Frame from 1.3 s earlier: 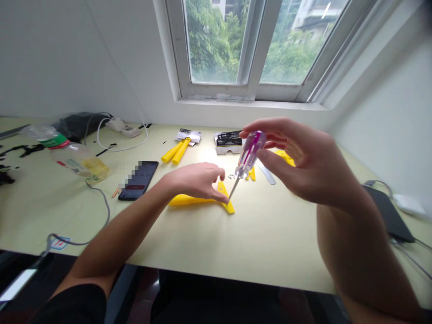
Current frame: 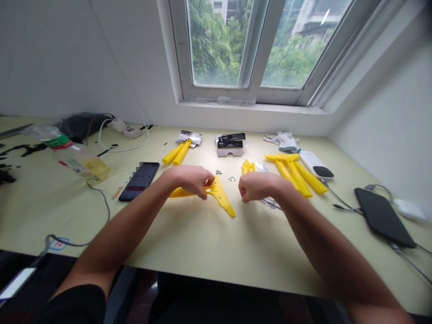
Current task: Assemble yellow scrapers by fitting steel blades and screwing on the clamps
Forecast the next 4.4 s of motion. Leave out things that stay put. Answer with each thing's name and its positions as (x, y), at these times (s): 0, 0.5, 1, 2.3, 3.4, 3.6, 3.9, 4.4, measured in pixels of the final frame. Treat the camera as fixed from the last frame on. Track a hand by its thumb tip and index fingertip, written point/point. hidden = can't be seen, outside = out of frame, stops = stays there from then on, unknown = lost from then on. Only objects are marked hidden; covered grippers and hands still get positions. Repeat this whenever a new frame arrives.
purple-handled screwdriver: (270, 203) (256, 210) stops
yellow scraper body: (199, 191) (199, 187) (200, 189) (188, 178) (190, 177) stops
left hand: (205, 198)/(205, 190) (211, 193)/(207, 185) (212, 195)/(209, 188) (200, 181)/(191, 177) (204, 180)/(196, 176) (204, 180)/(196, 176) (204, 177)/(199, 173) (205, 177)/(199, 173)
right hand: (247, 201)/(246, 201) (221, 173)/(221, 167) (217, 178)/(217, 173) (222, 170)/(219, 172) (216, 174)/(213, 166) (215, 177)/(212, 168) (216, 175)/(214, 167) (216, 173)/(214, 168)

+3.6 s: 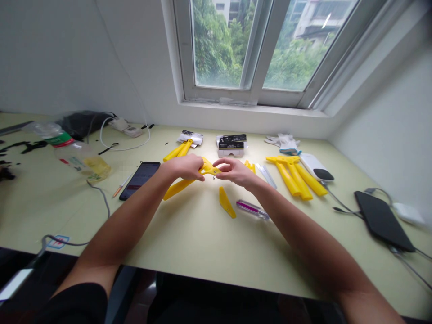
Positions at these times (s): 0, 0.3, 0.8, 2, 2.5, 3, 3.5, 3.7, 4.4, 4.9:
yellow scraper body: (191, 177) (192, 174) (193, 176) (196, 184) (189, 161) (188, 163) (206, 169) (217, 170) (269, 151) (304, 173)
left hand: (205, 180)/(197, 176) (206, 178)/(201, 173) (207, 178)/(201, 174) (210, 182)/(206, 177) (200, 165)/(194, 162) (202, 164)/(195, 164) (220, 171)/(210, 170) (228, 173)/(226, 164) (233, 172)/(236, 167) (221, 203)/(232, 195)
right hand: (217, 177)/(213, 169) (217, 176)/(215, 168) (218, 174)/(215, 168) (222, 179)/(219, 176) (224, 177)/(220, 178) (221, 176)/(214, 179) (225, 162)/(221, 164) (235, 151)/(235, 151) (264, 155)/(262, 150) (303, 169)/(303, 168)

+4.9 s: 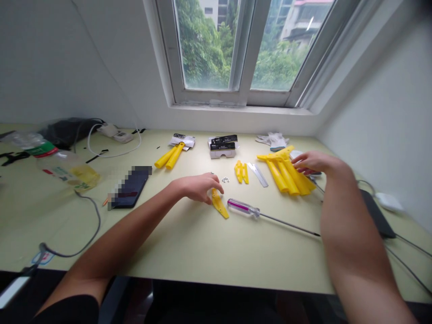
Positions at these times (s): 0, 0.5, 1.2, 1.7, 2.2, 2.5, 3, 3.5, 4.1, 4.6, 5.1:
yellow clamp plate: (219, 204) (218, 204) (224, 171) (249, 168) (251, 167) (248, 170) (248, 172) stops
yellow scraper with steel blade: (175, 156) (175, 156) (175, 156) (175, 156) (175, 156) (175, 156) (175, 156) (175, 156) (175, 156) (178, 149) (182, 147)
small metal nut: hidden hidden (209, 199) (209, 199) (212, 199) (218, 190) (224, 181) hidden hidden hidden hidden
small metal nut: hidden hidden (221, 209) (221, 209) (221, 209) (221, 209) (221, 209) (222, 209) (229, 189) (225, 179) hidden
left hand: (212, 204)/(223, 196) (212, 205)/(216, 199) (223, 173)/(220, 173) (215, 181)/(218, 177) (209, 197)/(211, 202) (215, 193)/(218, 195) (222, 181)/(225, 182) (213, 172)/(216, 173) (213, 172)/(215, 173) (190, 154)/(190, 154) (184, 156)/(180, 151)
right hand: (291, 165)/(291, 164) (259, 163)/(258, 165) (227, 172)/(225, 176) (251, 169)/(248, 163) (252, 166)/(250, 161) (248, 171)/(244, 166) (238, 183)/(237, 184) (224, 208)/(231, 202) (229, 190)/(236, 188) (225, 177)/(228, 181) (224, 172)/(225, 175)

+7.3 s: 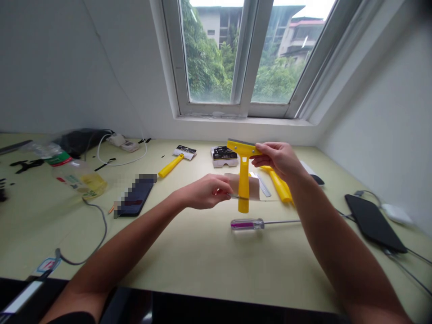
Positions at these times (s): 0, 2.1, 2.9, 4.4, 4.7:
purple-handled screwdriver: (258, 224) (295, 192) (259, 169) stops
yellow scraper with steel blade: (244, 171) (220, 198) (217, 210) stops
black and white cardboard sleeve: (242, 187) (219, 147) stops
left hand: (231, 197)/(231, 203) (215, 207)/(224, 195) (217, 216)/(229, 207) stops
right hand: (255, 145)/(254, 150) (285, 198)/(274, 184) (258, 163)/(266, 150) (258, 156)/(260, 156) (261, 151)/(267, 157)

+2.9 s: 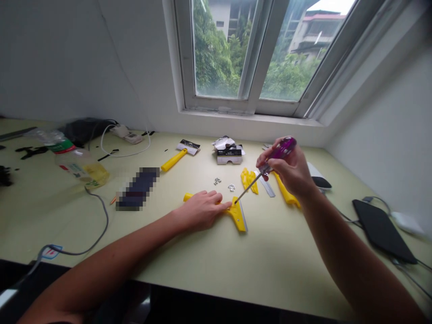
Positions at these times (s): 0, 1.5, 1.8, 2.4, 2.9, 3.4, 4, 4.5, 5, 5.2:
purple-handled screwdriver: (267, 167) (267, 166) (270, 167) (267, 165) (257, 168) (253, 165) (261, 168) (266, 165) (259, 173) (258, 173)
yellow scraper with steel blade: (219, 207) (220, 205) (220, 205) (220, 206) (220, 207) (220, 207) (220, 207) (220, 207) (199, 213) (201, 214)
left hand: (219, 213)/(232, 205) (219, 212)/(232, 205) (219, 212)/(232, 205) (220, 213)/(231, 206) (240, 197)/(246, 194) (241, 195)/(247, 198) (242, 198)/(244, 200) (237, 188)/(242, 189) (218, 211)/(217, 207) (212, 227)/(208, 212)
right hand: (267, 161)/(277, 148) (268, 153)/(271, 154) (272, 149)/(278, 155) (273, 144)/(271, 136) (264, 143)/(262, 135) (265, 152)/(260, 133) (268, 148)/(264, 131) (276, 150)/(265, 140) (265, 153)/(260, 143) (264, 160)/(264, 139)

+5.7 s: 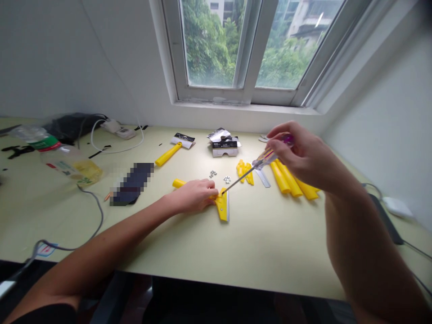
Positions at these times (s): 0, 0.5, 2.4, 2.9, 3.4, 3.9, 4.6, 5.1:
purple-handled screwdriver: (262, 161) (268, 159) (254, 169) (257, 173) (242, 163) (248, 168) (248, 171) (254, 169)
right hand: (270, 147)/(270, 140) (277, 144)/(277, 139) (260, 148)/(254, 147) (261, 164)/(247, 145) (251, 156)/(240, 137) (257, 160)/(244, 149) (254, 126)/(251, 142) (255, 151)/(243, 135)

